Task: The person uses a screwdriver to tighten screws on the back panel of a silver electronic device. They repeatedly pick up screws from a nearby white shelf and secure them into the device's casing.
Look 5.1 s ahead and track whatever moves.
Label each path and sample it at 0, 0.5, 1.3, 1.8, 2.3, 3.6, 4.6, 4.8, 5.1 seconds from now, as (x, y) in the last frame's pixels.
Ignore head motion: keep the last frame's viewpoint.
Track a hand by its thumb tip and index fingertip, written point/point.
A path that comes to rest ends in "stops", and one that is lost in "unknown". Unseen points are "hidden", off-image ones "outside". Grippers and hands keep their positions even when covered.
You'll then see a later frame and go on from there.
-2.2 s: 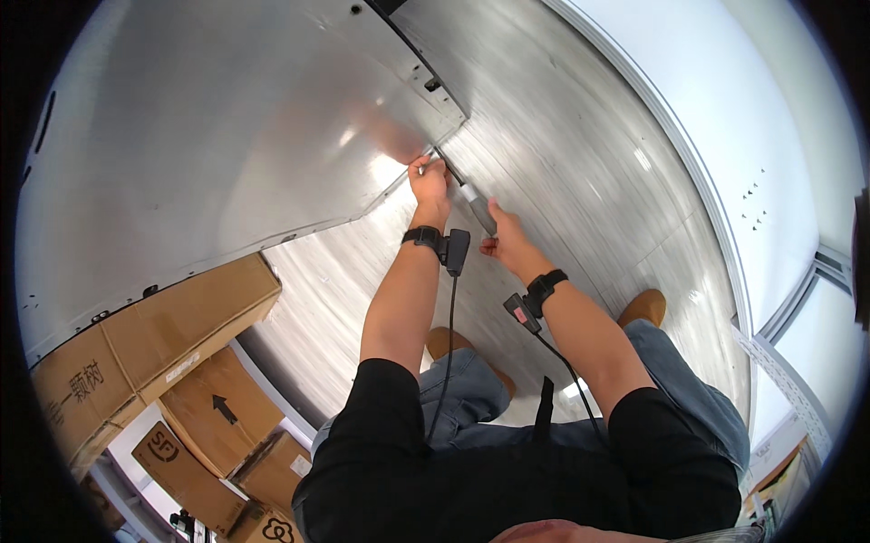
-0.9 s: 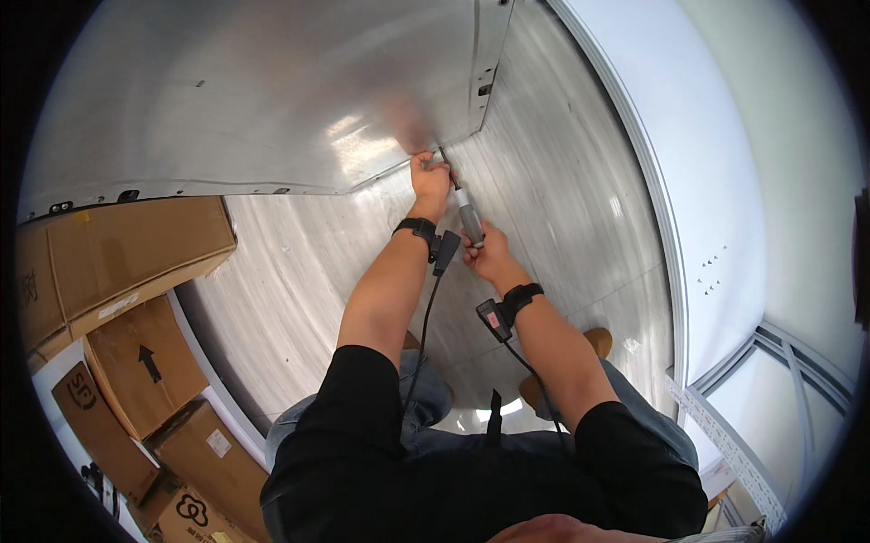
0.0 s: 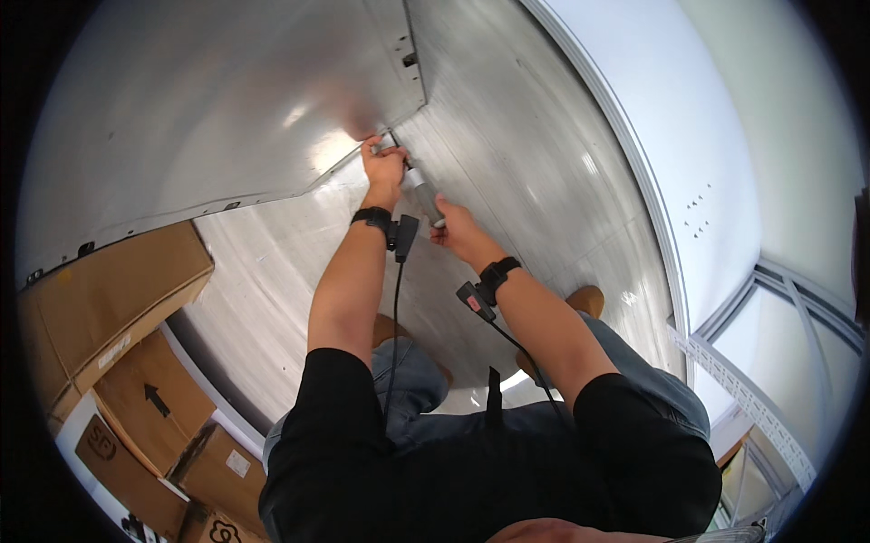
gray and white screwdriver: (415, 178) (466, 168) (729, 288) (660, 310) (652, 304) (447, 168) (398, 203) stops
small metal screw: (687, 223) (687, 223) (687, 223) (677, 217) (669, 254) (398, 172) (370, 147) stops
left hand: (403, 150)/(382, 138) (445, 141)/(427, 125) (664, 215)/(666, 205) (665, 213)/(665, 207) (660, 239)/(659, 244) (395, 166)/(404, 164) (373, 152)/(373, 148) stops
right hand: (438, 196)/(429, 212) (476, 190)/(482, 199) (733, 312)/(719, 305) (661, 326)/(651, 320) (653, 321)/(646, 316) (477, 185)/(480, 162) (401, 223)/(411, 224) stops

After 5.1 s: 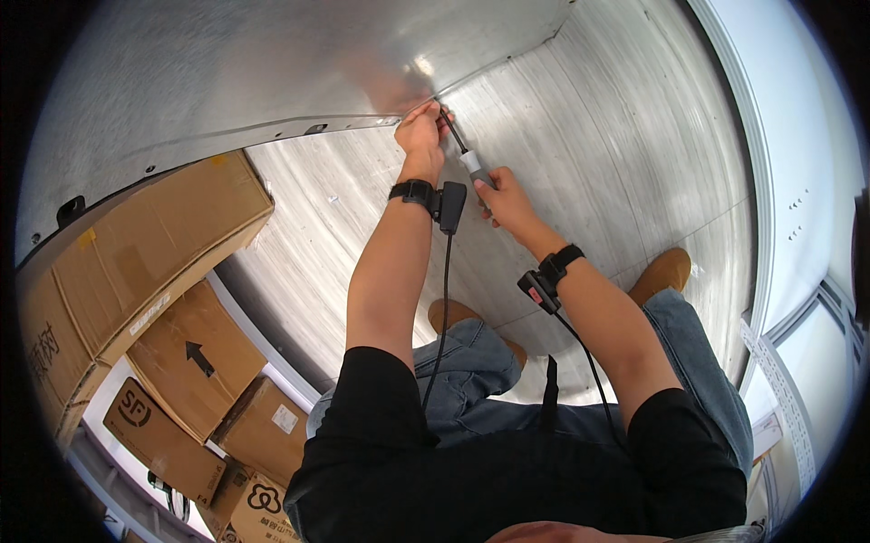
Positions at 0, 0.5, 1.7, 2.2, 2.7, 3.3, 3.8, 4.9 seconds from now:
gray and white screwdriver: (470, 160) (470, 159) (466, 157) (468, 154) (469, 152) (479, 162) (656, 130) (690, 385)
left hand: (437, 105)/(436, 102) (435, 104)/(436, 102) (432, 104)/(434, 103) (434, 105)/(433, 103) (433, 104)/(435, 102) (431, 105)/(431, 103) (563, 78)/(562, 73) (713, 341)/(720, 332)
right hand: (477, 181)/(485, 182) (478, 179)/(485, 182) (484, 177)/(481, 187) (488, 172)/(483, 188) (491, 171)/(486, 185) (501, 181)/(497, 193) (692, 145)/(678, 147) (683, 395)/(681, 389)

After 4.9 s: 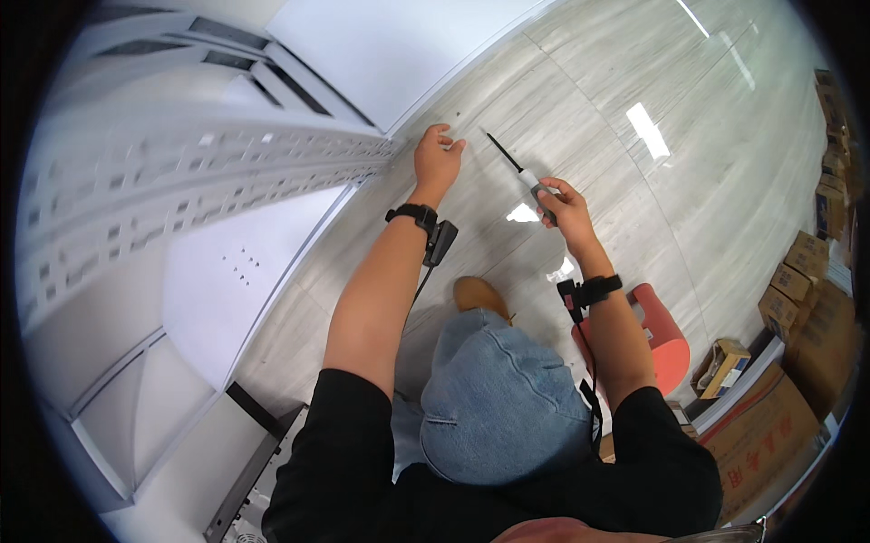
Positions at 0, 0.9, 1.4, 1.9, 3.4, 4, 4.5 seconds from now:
gray and white screwdriver: (526, 176) (481, 193) (334, 429) (317, 518) (307, 509) (305, 502) (307, 500)
small metal screw: (457, 114) (424, 172) (301, 430) (305, 512) (274, 511) (273, 503) (274, 499)
left hand: (458, 144)/(445, 132) (418, 174)/(420, 174) (307, 407)/(305, 400) (301, 495)/(298, 493) (276, 491)/(274, 487) (275, 481)/(271, 477) (276, 474)/(273, 470)
right hand: (538, 194)/(536, 187) (498, 205)/(494, 195) (350, 435)/(337, 418) (325, 526)/(315, 518) (329, 515)/(316, 506) (327, 507)/(316, 498) (329, 505)/(317, 497)

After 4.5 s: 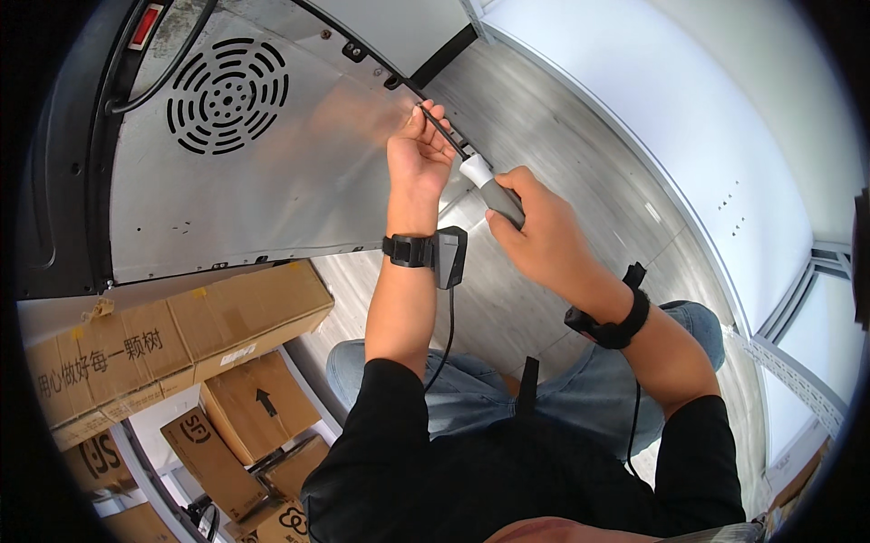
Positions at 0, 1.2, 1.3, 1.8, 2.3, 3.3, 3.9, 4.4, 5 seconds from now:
gray and white screwdriver: (476, 170) (525, 173) (531, 172) (540, 179) (546, 177) (579, 181) (751, 268) (745, 293) (741, 286)
small metal screw: (419, 105) (471, 110) (475, 109) (492, 117) (496, 117) hidden hidden hidden hidden
left hand: (413, 109)/(425, 103) (464, 115)/(477, 109) (472, 117)/(486, 111) (483, 121)/(496, 113) (487, 117)/(505, 108) (512, 129)/(522, 121) (734, 215)/(732, 215) (742, 231)/(743, 223) (739, 223)/(738, 225)
right hand: (494, 213)/(504, 188) (556, 191)/(555, 186) (567, 187)/(557, 189) (563, 205)/(561, 209) (566, 205)/(565, 214) (604, 210)/(607, 193) (755, 291)/(753, 276) (742, 311)/(742, 302) (742, 305)/(743, 294)

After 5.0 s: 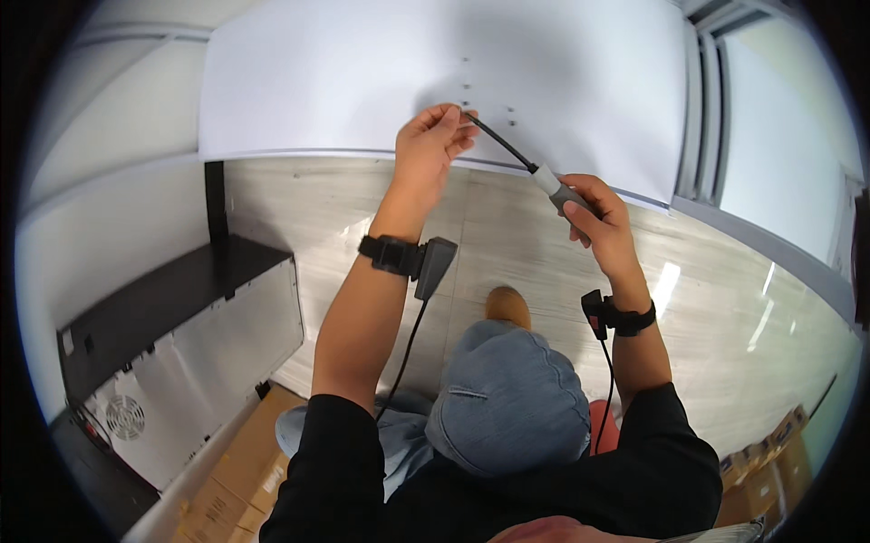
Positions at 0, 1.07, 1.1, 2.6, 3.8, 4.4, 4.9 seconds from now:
gray and white screwdriver: (544, 178) (294, 294) (292, 294) (258, 315) (255, 316) (377, 208) (536, 148)
small metal screw: (464, 113) (257, 296) (255, 295) hidden hidden hidden hidden
left hand: (453, 108)/(461, 109) (260, 288)/(264, 284) (258, 289)/(261, 284) (227, 293)/(233, 285) (222, 295)/(226, 282) (330, 170)/(335, 156) (475, 70)/(466, 60)
right hand: (567, 204)/(560, 183) (313, 303)/(310, 283) (312, 304)/(311, 284) (271, 332)/(290, 325) (274, 312)/(287, 333) (402, 220)/(404, 238) (547, 176)/(540, 187)

